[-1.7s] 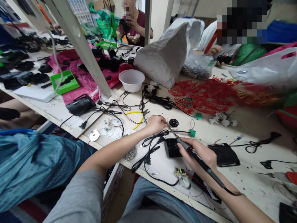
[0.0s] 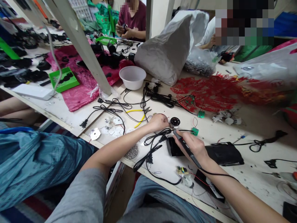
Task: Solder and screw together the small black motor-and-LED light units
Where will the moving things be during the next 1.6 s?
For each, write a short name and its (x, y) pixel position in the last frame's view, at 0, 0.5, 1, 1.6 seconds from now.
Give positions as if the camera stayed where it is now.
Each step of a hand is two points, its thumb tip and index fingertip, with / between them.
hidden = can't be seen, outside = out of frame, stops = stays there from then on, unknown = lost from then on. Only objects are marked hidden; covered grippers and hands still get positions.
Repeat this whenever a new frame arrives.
soldering iron: (187, 149) (188, 151) (206, 163) (225, 169)
right hand: (176, 136)/(175, 135) (176, 137)/(175, 137) (188, 146)/(189, 142) (203, 150)/(208, 148)

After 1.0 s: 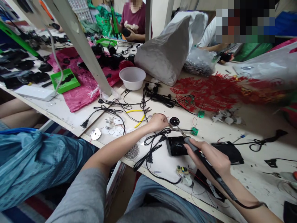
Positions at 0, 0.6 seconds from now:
soldering iron: (205, 162) (224, 168)
right hand: (187, 145)/(188, 141) (202, 149)/(206, 147)

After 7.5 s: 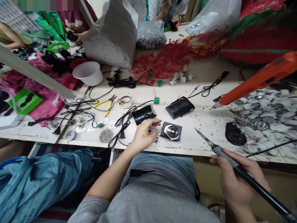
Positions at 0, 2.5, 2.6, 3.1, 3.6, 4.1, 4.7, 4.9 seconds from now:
soldering iron: hidden (238, 179) (233, 178) (227, 174) (203, 176) (194, 172) (192, 171) (191, 171)
left hand: (157, 131)/(161, 122) (162, 139)/(161, 138) (161, 138)/(161, 138) (161, 135)/(163, 136) (163, 136)/(164, 137) stops

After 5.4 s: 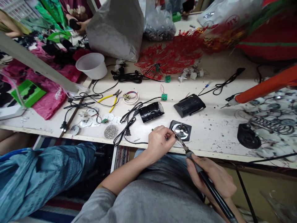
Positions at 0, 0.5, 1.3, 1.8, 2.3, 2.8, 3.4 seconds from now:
soldering iron: (204, 175) (204, 176) (235, 186) (283, 177) (273, 171) (245, 173) (206, 175)
right hand: (188, 157)/(192, 156) (188, 155)/(192, 156) (218, 165)/(221, 164) (266, 154)/(269, 156) (260, 152)/(266, 153) unknown

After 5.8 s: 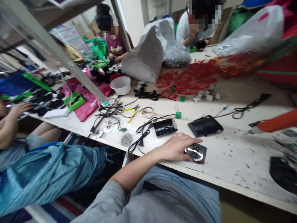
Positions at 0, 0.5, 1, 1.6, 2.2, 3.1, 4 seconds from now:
round black-and-white motor-and-LED unit: (195, 152) (188, 143) (192, 147) (193, 148) (194, 150) (194, 150) (192, 149)
orange electric screwdriver: (278, 123) (278, 123) (278, 123) outside (293, 126) (270, 153) hidden
left hand: (194, 160)/(204, 144) (188, 154)/(193, 131) (192, 156)/(197, 138) (201, 164)/(197, 140) (197, 160)/(197, 142) (197, 160)/(198, 147) (191, 155)/(191, 136)

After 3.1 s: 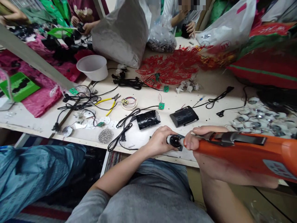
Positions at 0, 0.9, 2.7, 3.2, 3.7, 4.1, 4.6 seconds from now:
orange electric screwdriver: (248, 152) hidden (238, 141) (241, 140) (229, 142) (227, 141) (232, 147)
yellow-handled cutting pliers: (110, 102) (110, 102) (142, 184) (172, 204) (145, 138) (153, 144) (160, 143)
left hand: (177, 150)/(178, 138) (173, 147)/(173, 128) (139, 168)/(136, 153) outside/(176, 192) (141, 144)/(150, 128) (148, 149)/(158, 134) (156, 149)/(165, 135)

